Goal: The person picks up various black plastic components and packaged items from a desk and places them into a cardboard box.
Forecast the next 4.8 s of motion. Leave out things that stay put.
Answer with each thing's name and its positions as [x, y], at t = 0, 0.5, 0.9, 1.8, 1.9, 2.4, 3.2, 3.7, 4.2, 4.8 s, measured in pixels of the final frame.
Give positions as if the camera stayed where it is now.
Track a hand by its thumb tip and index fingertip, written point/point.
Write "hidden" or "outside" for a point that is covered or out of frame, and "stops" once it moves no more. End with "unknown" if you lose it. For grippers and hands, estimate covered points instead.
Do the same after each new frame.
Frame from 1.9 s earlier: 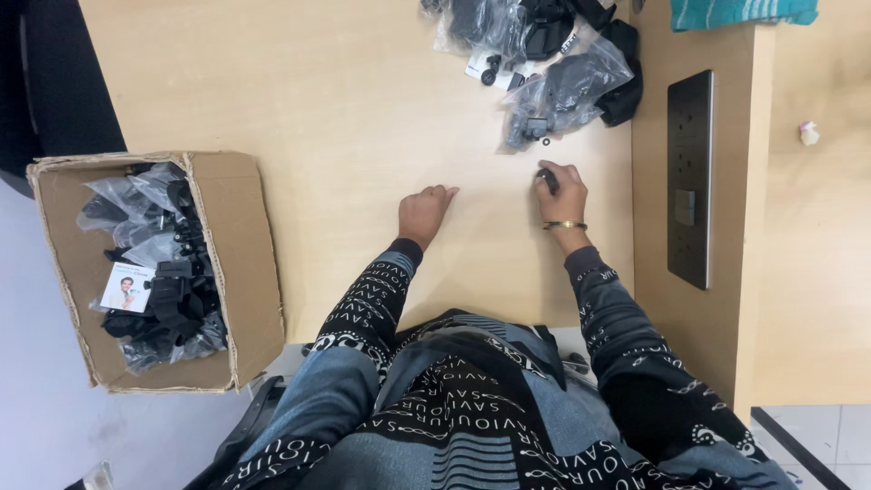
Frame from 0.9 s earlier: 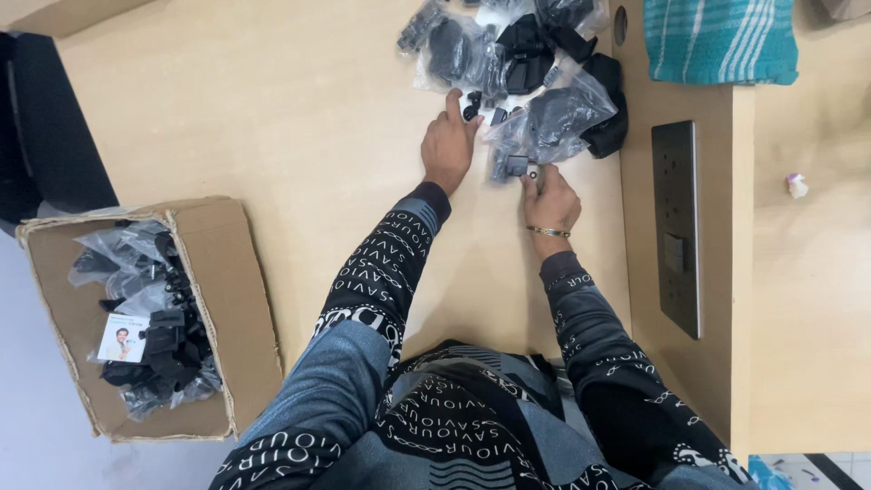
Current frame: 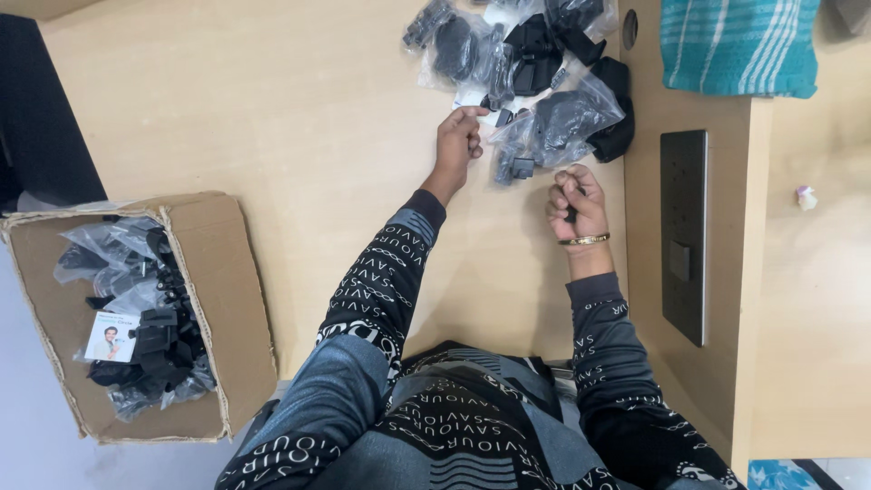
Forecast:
small black plastic piece: [570, 212] hidden hidden [520, 177] [522, 182] [500, 163] [484, 168] [474, 187] hidden hidden
black knob mount: [482, 110] [482, 110] [445, 151] [455, 180] [462, 178] [468, 172] [476, 156] [465, 177] hidden hidden
black strap mount: [532, 57] [532, 57] [532, 57] [532, 57] [532, 57] [532, 57] [532, 57] [548, 43] [396, 194] [155, 304]
left hand: [478, 118]/[484, 114] [497, 120]/[480, 99] [439, 142]/[455, 142] [447, 167]/[459, 160] [449, 160]/[460, 152] [461, 149]/[482, 134] [465, 142]/[476, 133] [456, 157]/[468, 152] [355, 209]/[370, 201] [94, 357]/[119, 329]
right hand: [572, 181]/[570, 173] [519, 121]/[526, 121] [484, 128]/[520, 112] [520, 152]/[516, 153] [520, 148]/[516, 156] [476, 145]/[493, 163] [533, 79]/[560, 46] [534, 62]/[552, 40] [376, 224]/[395, 206] [141, 378]/[112, 345]

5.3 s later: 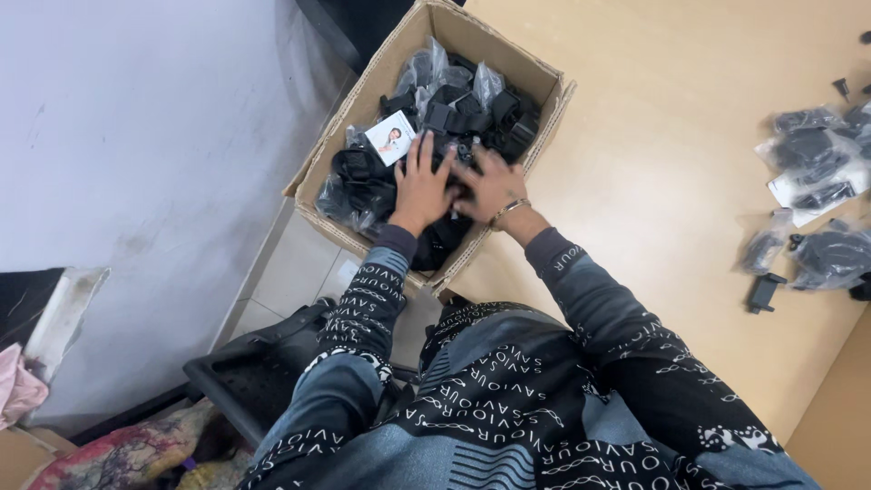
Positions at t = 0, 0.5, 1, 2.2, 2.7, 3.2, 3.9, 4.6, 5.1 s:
black phone clamp: [765, 291] [765, 291] [765, 291] [792, 341] outside [846, 325] [859, 334] [852, 369] [675, 294]
small clear bag of black parts: [765, 244] [765, 244] [765, 244] [746, 307] [731, 298] [773, 251] [774, 244] [686, 287] [598, 247]
large clear bag with black mount: [833, 255] [833, 255] [833, 255] [833, 255] [863, 281] [825, 299] [834, 310] [817, 345] [632, 277]
black folded strap: outside outside outside outside outside outside outside [858, 352] [655, 291]
left hand: [448, 183]/[450, 143] [546, 216]/[556, 190] [724, 290]/[727, 259] [736, 277]/[746, 298] [769, 287]/[767, 277] [801, 267]/[814, 240] [777, 272]/[798, 259] [711, 295]/[707, 274] [615, 257]/[620, 243]
right hand: [460, 205]/[454, 162] [551, 221]/[560, 199] [738, 308]/[793, 306] [771, 344]/[786, 332] [859, 296]/[861, 305] [822, 306]/[819, 307] [826, 330]/[846, 331] [818, 353]/[823, 350] [648, 292]/[640, 276]

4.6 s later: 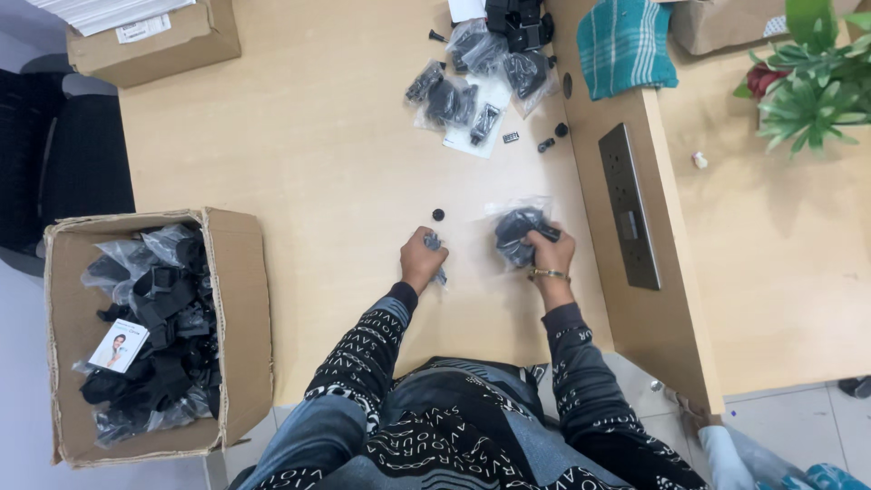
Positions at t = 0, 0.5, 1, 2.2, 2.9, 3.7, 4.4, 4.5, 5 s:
black phone clamp: [547, 231] [385, 289] [147, 308] hidden hidden hidden hidden hidden hidden
small clear bag of black parts: [434, 250] [322, 293] [110, 347] [142, 420] hidden hidden hidden hidden hidden
large clear bag with black mount: [520, 231] [355, 297] [128, 334] [167, 403] [145, 421] stops
black folded strap: [528, 225] [348, 311] [127, 354] [161, 399] hidden hidden hidden hidden hidden
round black cap: [438, 214] [438, 214] [438, 214] [438, 214] [438, 214] [477, 199] [487, 194] [481, 207] [450, 279]
black thumb screw: hidden [506, 216] [506, 216] [506, 216] [506, 216] [506, 216] [508, 200] [504, 219] [453, 275]
black ball joint adapter: [546, 144] [546, 144] [546, 144] [546, 144] [546, 144] [546, 144] [492, 217] [484, 228] [445, 281]
black ring nut: [561, 129] [561, 129] [561, 129] [561, 129] [561, 129] [561, 129] [501, 204] [492, 215] [448, 270]
left hand: [442, 248]/[431, 234] [330, 295]/[325, 282] [98, 342]/[94, 321] [190, 391]/[155, 376] [395, 290]/[374, 260] [480, 202]/[476, 188] [499, 198]/[490, 191] [487, 218]/[481, 211] [441, 260]/[444, 262]
right hand: [527, 235]/[531, 228] [369, 302]/[360, 292] [135, 335]/[136, 308] [203, 391]/[196, 374] [455, 278]/[473, 258] [495, 204]/[531, 172] [506, 191]/[511, 189] [500, 211]/[505, 208] [448, 258]/[457, 261]

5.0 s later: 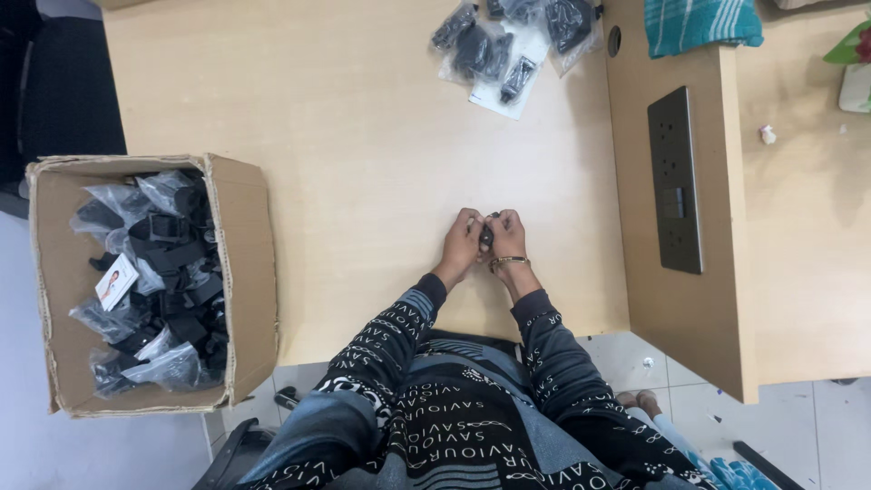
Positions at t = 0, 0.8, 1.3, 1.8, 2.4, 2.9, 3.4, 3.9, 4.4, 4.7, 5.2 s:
black thumb screw: [487, 234] [208, 230] hidden hidden hidden hidden hidden hidden hidden hidden hidden
black ball joint adapter: [487, 240] [168, 268] hidden hidden hidden hidden hidden hidden hidden hidden hidden
black ring nut: [489, 229] [148, 261] hidden hidden hidden hidden hidden hidden hidden hidden hidden
small black rectangular pad: [536, 94] [536, 94] [536, 94] [339, 203] hidden hidden hidden hidden hidden hidden hidden
bunch of clear bags with black mounts: [479, 53] [479, 53] [479, 53] [479, 53] [479, 53] [479, 53] [479, 53] [485, 52] [454, 167] [438, 214] [372, 218]
left hand: [481, 218]/[483, 220] [152, 251]/[173, 240] [212, 275]/[206, 260] [239, 284]/[234, 263] [202, 273]/[198, 265] [341, 212]/[342, 203] [477, 126]/[460, 76] [491, 89]/[491, 45] [457, 182]/[455, 153] [439, 227]/[431, 200] [364, 233]/[360, 212]
right hand: [488, 216]/[497, 220] [178, 209]/[171, 226] [297, 256]/[294, 234] [286, 239]/[295, 230] [305, 251]/[313, 240] [432, 223]/[439, 217] [506, 140]/[522, 131] [495, 84]/[501, 59] [467, 184]/[463, 165] [448, 226]/[457, 206] [383, 235]/[371, 199]

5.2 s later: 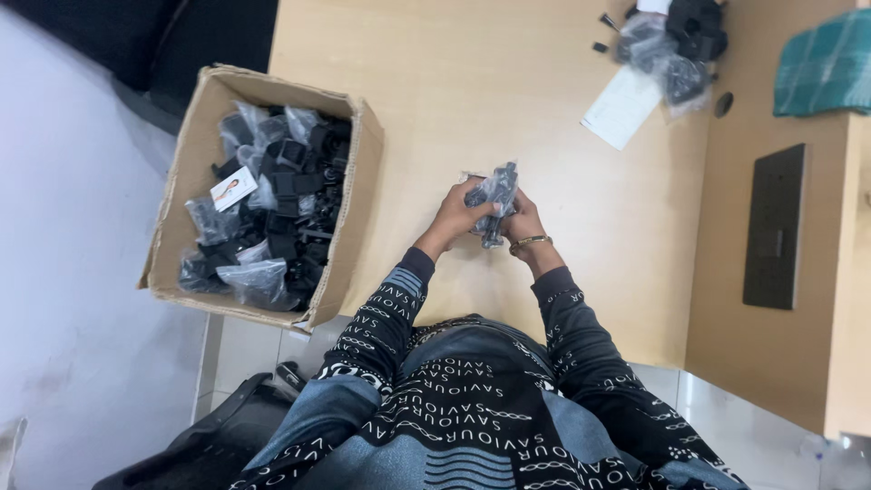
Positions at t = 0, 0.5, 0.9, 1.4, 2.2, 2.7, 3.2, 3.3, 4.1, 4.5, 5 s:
bunch of clear bags with black mounts: [493, 201] [319, 163] [274, 206] [258, 209] [302, 221] stops
white paper sheet: [622, 108] [622, 108] [622, 108] [622, 108] [622, 108] [622, 108] [622, 108] [622, 108] [619, 127] [561, 170] [499, 226]
black head strap with buckle: [695, 23] [695, 23] [695, 23] [695, 23] [695, 23] [695, 23] [695, 23] [695, 23] [688, 19] [627, 74] [563, 164]
short black strap: hidden hidden hidden hidden hidden hidden hidden hidden [692, 42] [631, 107] [566, 205]
clear bag with black buckle mount: [685, 82] [685, 82] [685, 82] [685, 82] [685, 82] [685, 82] [685, 82] [685, 82] [651, 127] [634, 149] [591, 203]
clear bag of small black screws: [649, 52] [649, 52] [649, 52] [649, 52] [649, 52] [649, 52] [649, 52] [649, 52] [649, 52] [585, 113] [514, 205]
clear bag with round black mount: [637, 33] [637, 33] [637, 33] [637, 33] [637, 33] [637, 33] [637, 33] [637, 33] [637, 33] [584, 60] [579, 75]
left hand: [497, 208]/[493, 190] [314, 188]/[299, 159] [249, 223]/[236, 202] [209, 203]/[213, 194] [326, 261]/[301, 244] [350, 228]/[341, 207] [485, 241]/[488, 221] [499, 236]/[502, 217] [631, 130]/[650, 67] [573, 170]/[582, 133] [491, 249]/[485, 206]
right hand: [498, 220]/[495, 185] [337, 171]/[317, 149] [322, 198]/[290, 181] [300, 192]/[298, 173] [322, 248]/[330, 240] [351, 233]/[348, 228] [514, 238]/[530, 234] [529, 240]/[547, 237] [645, 58]/[680, 23] [585, 114]/[611, 97] [539, 217]/[567, 186]

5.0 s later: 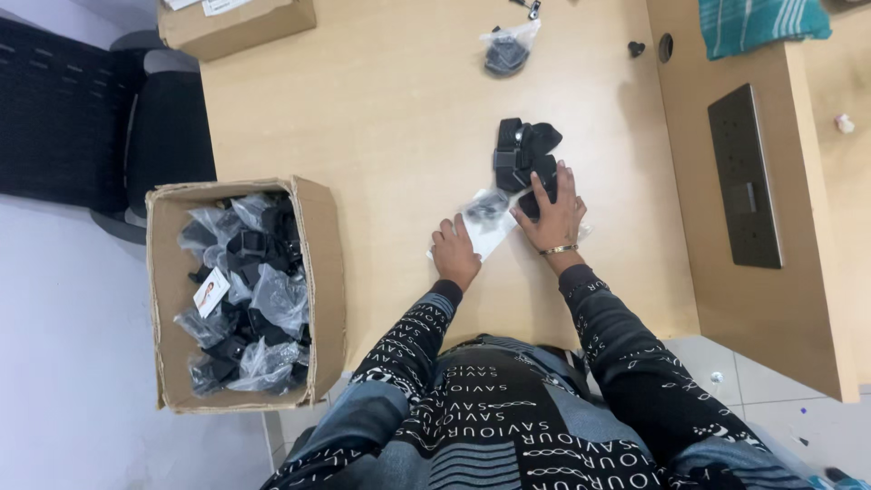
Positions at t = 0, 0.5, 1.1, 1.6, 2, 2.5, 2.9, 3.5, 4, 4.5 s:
white paper sheet: [482, 229] [464, 254] [443, 273] [500, 268] [496, 251] [516, 233] [515, 237] [431, 263] [251, 309] [247, 369]
black head strap with buckle: [523, 150] [523, 158] [523, 158] [523, 158] [523, 158] [518, 147] [513, 167] [423, 218] [167, 312] [134, 382]
short black strap: [539, 191] [542, 196] [542, 196] [543, 198] [551, 216] [555, 158] [542, 164] [456, 208] [139, 305] [88, 383]
clear bag with black buckle mount: [566, 178] [542, 240] [528, 241] [523, 234] [555, 233] [540, 196] [533, 196] [479, 218] [248, 251] [242, 339]
clear bag of small black screws: [486, 208] [460, 221] [458, 226] [474, 226] [463, 228] [483, 214] [499, 202] [400, 231] [173, 316] [167, 357]
left hand: [478, 257]/[458, 217] [460, 268]/[441, 256] [411, 276]/[413, 265] [478, 252]/[480, 240] [480, 245]/[466, 212] [496, 208]/[519, 161] [493, 212]/[502, 190] [414, 251]/[406, 223] [197, 324]/[155, 289] [208, 366]/[176, 358]
right hand: [514, 213]/[532, 174] [537, 262]/[563, 223] [527, 248]/[544, 238] [534, 239]/[536, 223] [545, 250]/[558, 232] [548, 196]/[553, 186] [540, 199]/[545, 189] [479, 243]/[472, 215] [266, 283]/[237, 254] [242, 345]/[204, 316]

